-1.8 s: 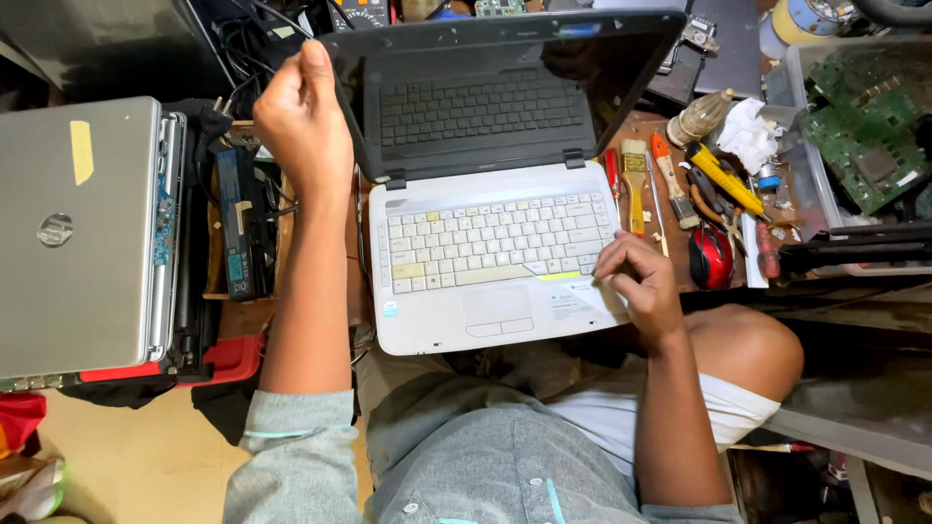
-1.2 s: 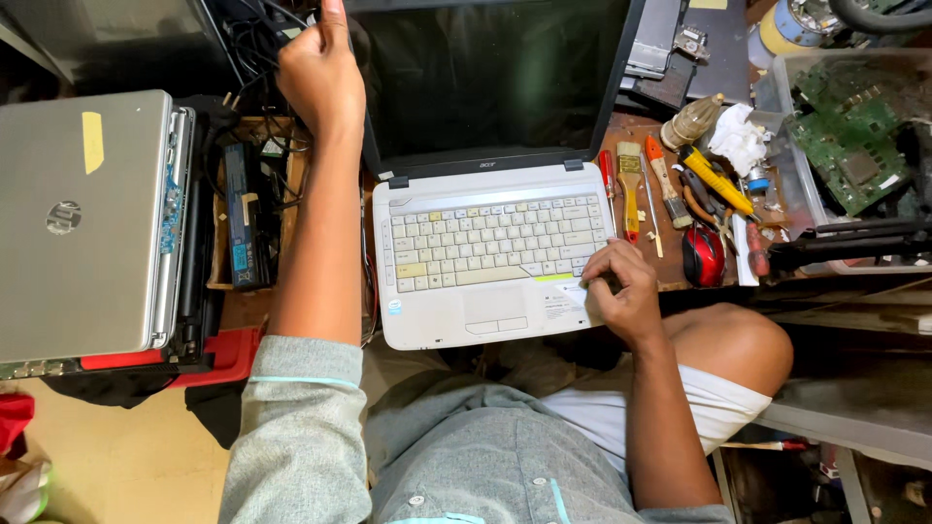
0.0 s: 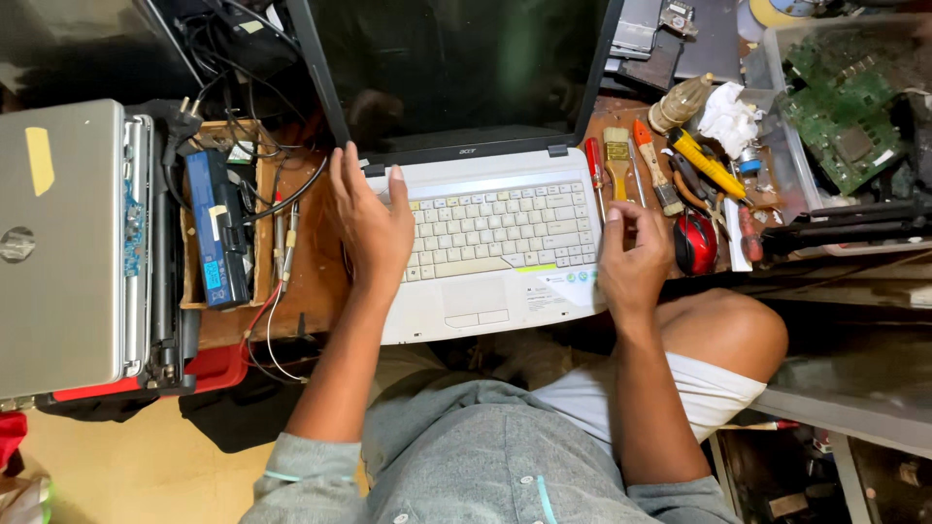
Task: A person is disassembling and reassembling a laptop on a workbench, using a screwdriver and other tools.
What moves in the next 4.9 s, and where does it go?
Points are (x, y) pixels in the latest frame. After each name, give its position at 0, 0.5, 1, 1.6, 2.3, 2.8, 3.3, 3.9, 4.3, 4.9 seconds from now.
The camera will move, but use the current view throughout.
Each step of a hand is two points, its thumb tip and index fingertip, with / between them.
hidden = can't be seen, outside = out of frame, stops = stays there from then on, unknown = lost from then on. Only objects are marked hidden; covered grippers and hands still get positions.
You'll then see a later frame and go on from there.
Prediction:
thin metal pry tool: (638, 182) (641, 180) (641, 179) (574, 174) (498, 170) (481, 203) (490, 202) (487, 205) (480, 210) (476, 209)
left hand: (393, 172)/(351, 145) (515, 244)/(493, 210) (509, 245)/(490, 216) (428, 231)/(418, 214) (438, 233)/(439, 208) (433, 208)/(432, 207) (424, 206)/(424, 207) stops
right hand: (616, 213)/(612, 203) (639, 190)/(650, 189) (637, 176)/(657, 181) (570, 177)/(573, 140) (469, 180)/(466, 175) (459, 199)/(449, 202) (459, 202)/(453, 204) (466, 200)/(451, 206) stops

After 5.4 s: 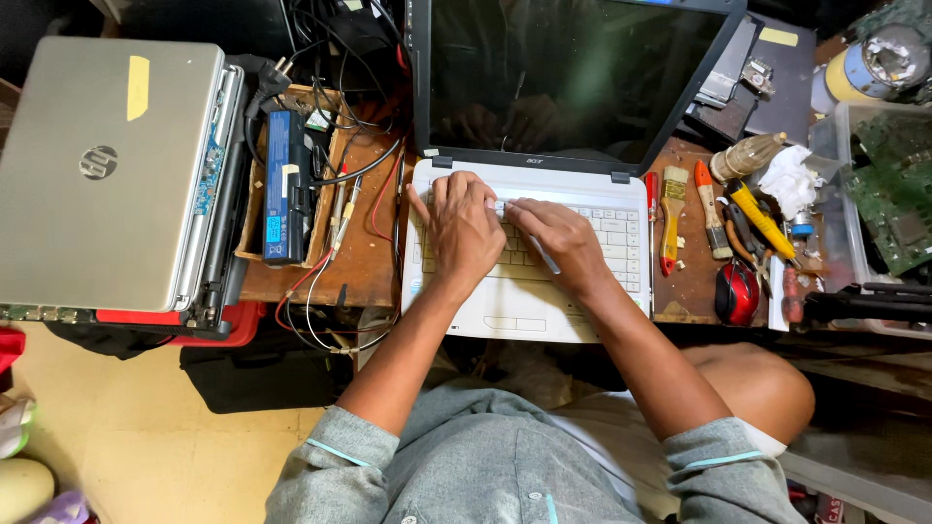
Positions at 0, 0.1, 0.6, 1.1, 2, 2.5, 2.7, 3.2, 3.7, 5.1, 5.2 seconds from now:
thin metal pry tool: (533, 240) (535, 231) (558, 176) (630, 207) (622, 231) (684, 224) (677, 228) (676, 248) (676, 248) (677, 253) (664, 251)
left hand: (486, 209)/(490, 207) (487, 209)/(489, 206) (486, 208)/(490, 207) (521, 220)/(528, 202) (545, 201)/(541, 205) (545, 202)/(539, 210) (563, 222)/(562, 213) (593, 214)/(579, 208) (591, 214)/(578, 209) (561, 222)/(557, 210) (527, 220)/(524, 211)
right hand: (518, 220)/(507, 218) (518, 214)/(511, 216) (519, 192)/(517, 194) (592, 198)/(590, 186) (585, 216)/(578, 216) (643, 196)/(636, 189) (645, 208)/(639, 203) (644, 222)/(636, 221) (644, 222)/(633, 219) (650, 218)/(651, 213) (637, 214)/(639, 208)

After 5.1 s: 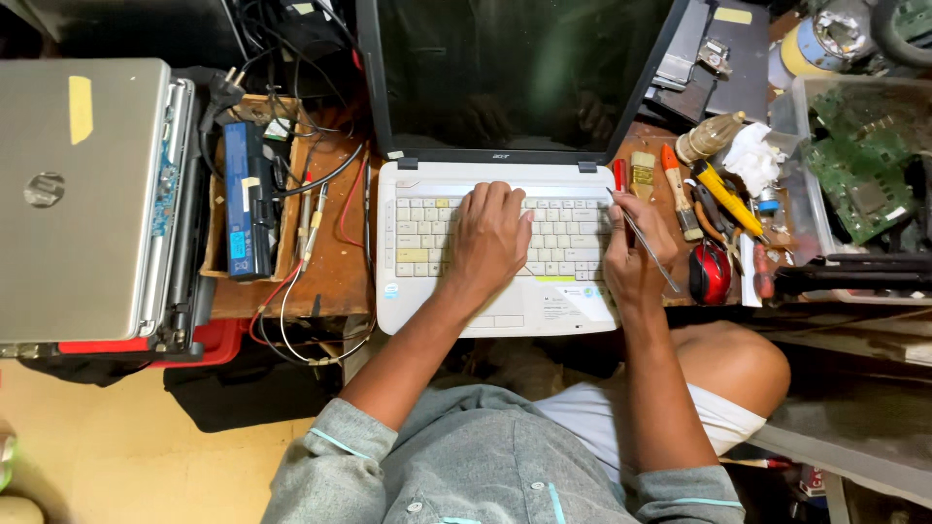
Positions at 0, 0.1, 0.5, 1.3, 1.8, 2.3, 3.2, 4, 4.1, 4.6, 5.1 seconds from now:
thin metal pry tool: (642, 239) (629, 238) (480, 198) (449, 207) (448, 213) (447, 218) (543, 221) (521, 202) (521, 201) (514, 205) (528, 209)
left hand: (527, 216)/(522, 204) (494, 216)/(490, 207) (392, 216)/(396, 205) (395, 217)/(402, 205) (394, 217)/(404, 205) (393, 220)/(403, 206) (483, 216)/(483, 205) (490, 181)/(475, 199) (480, 183)/(460, 200) (472, 174)/(447, 206) (465, 168)/(447, 198)
right hand: (613, 205)/(614, 200) (601, 202)/(602, 196) (438, 198)/(431, 194) (427, 206)/(415, 201) (430, 207)/(415, 204) (428, 209)/(414, 206) (543, 204)/(527, 191) (508, 184)/(531, 200) (509, 183)/(536, 200) (510, 176)/(539, 204) (515, 171)/(548, 207)

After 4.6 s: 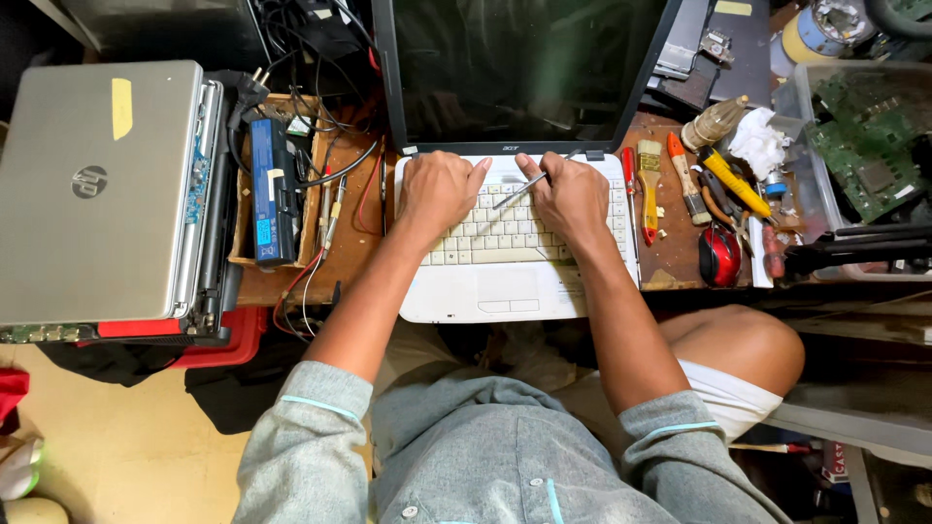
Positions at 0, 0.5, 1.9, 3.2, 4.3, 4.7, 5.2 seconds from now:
thin metal pry tool: (526, 189) (539, 193) (602, 293) (551, 239) stops
laptop keyboard: (511, 223) (508, 224) (517, 273) (528, 279) (528, 277) stops
left hand: (484, 160)/(461, 192) (477, 156)/(460, 187) (488, 300)/(485, 286) (500, 233)/(503, 227) (501, 236)/(503, 230) (501, 236)/(503, 232) (512, 233)/(509, 243)
right hand: (521, 161)/(549, 188) (526, 156)/(559, 191) (568, 314)/(580, 287) (531, 234)/(530, 228) (531, 232)/(530, 228) (530, 232)/(531, 228) (522, 233)/(532, 239)

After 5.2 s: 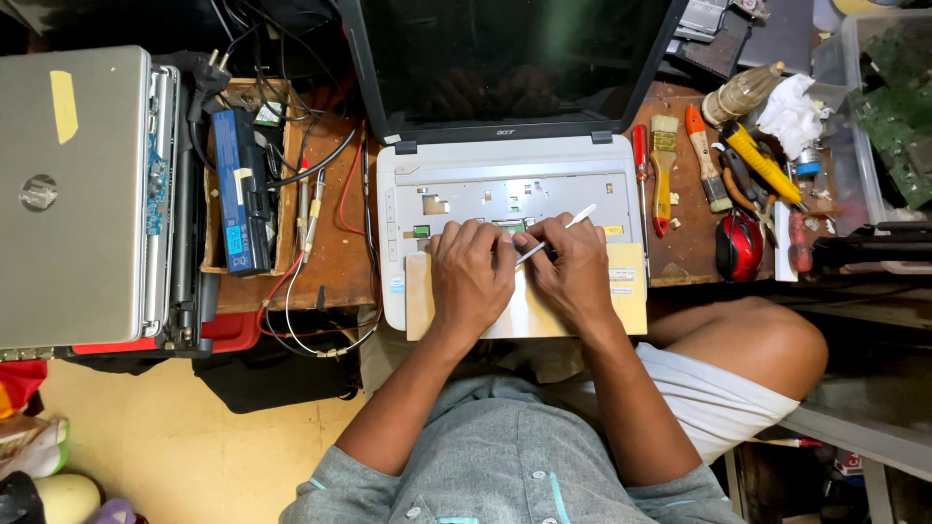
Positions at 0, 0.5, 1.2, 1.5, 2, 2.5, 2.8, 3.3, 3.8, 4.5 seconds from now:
thin metal pry tool: (550, 239) (589, 247) (697, 282) (682, 286) hidden hidden hidden (684, 222) (659, 236) (598, 202)
laptop keyboard: (526, 291) (526, 300) (608, 223) (692, 206) (870, 26) outside outside (760, 1) stops
left hand: (504, 239)/(502, 247) (510, 241)/(503, 244) (541, 202)/(528, 211) (627, 178)/(619, 167) (726, 197)/(723, 148) (718, 190)/(717, 152) (683, 223)/(683, 195) (474, 230)/(464, 205) (467, 235)/(459, 218) (505, 241)/(501, 240)
right hand: (517, 236)/(527, 241) (579, 213)/(563, 224) (707, 250)/(723, 248) (683, 233)/(670, 241) (853, 82)/(838, 84) outside outside (711, 187)/(631, 180) (656, 195)/(611, 204) (547, 217)/(540, 223)

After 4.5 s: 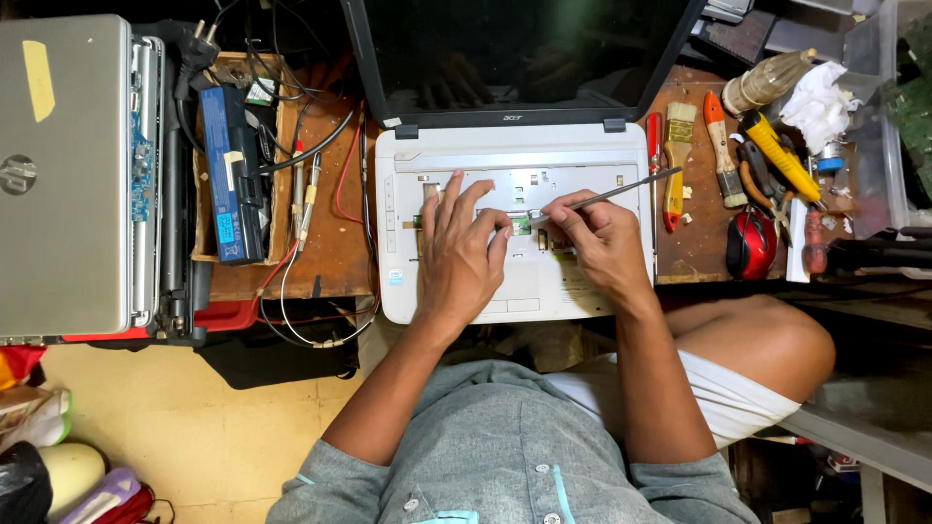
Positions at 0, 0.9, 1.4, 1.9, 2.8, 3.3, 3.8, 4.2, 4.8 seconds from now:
thin metal pry tool: (604, 195) (599, 204) (598, 200) (597, 202) (637, 179) (631, 167) (717, 184) stops
left hand: (507, 232)/(503, 230) (507, 231)/(505, 231) (505, 229)/(510, 222) (493, 242)/(516, 239) (489, 243)/(516, 233) (493, 245)/(518, 235) (495, 237)/(515, 222) (501, 230)/(512, 217) (507, 244)/(511, 230)
right hand: (551, 208)/(543, 214) (544, 215)/(538, 223) (545, 215)/(539, 222) (544, 220)/(539, 223) (597, 189)/(570, 206) (634, 190)/(601, 184) (714, 206)/(720, 189) (642, 201)/(639, 189) (522, 239)/(519, 235)

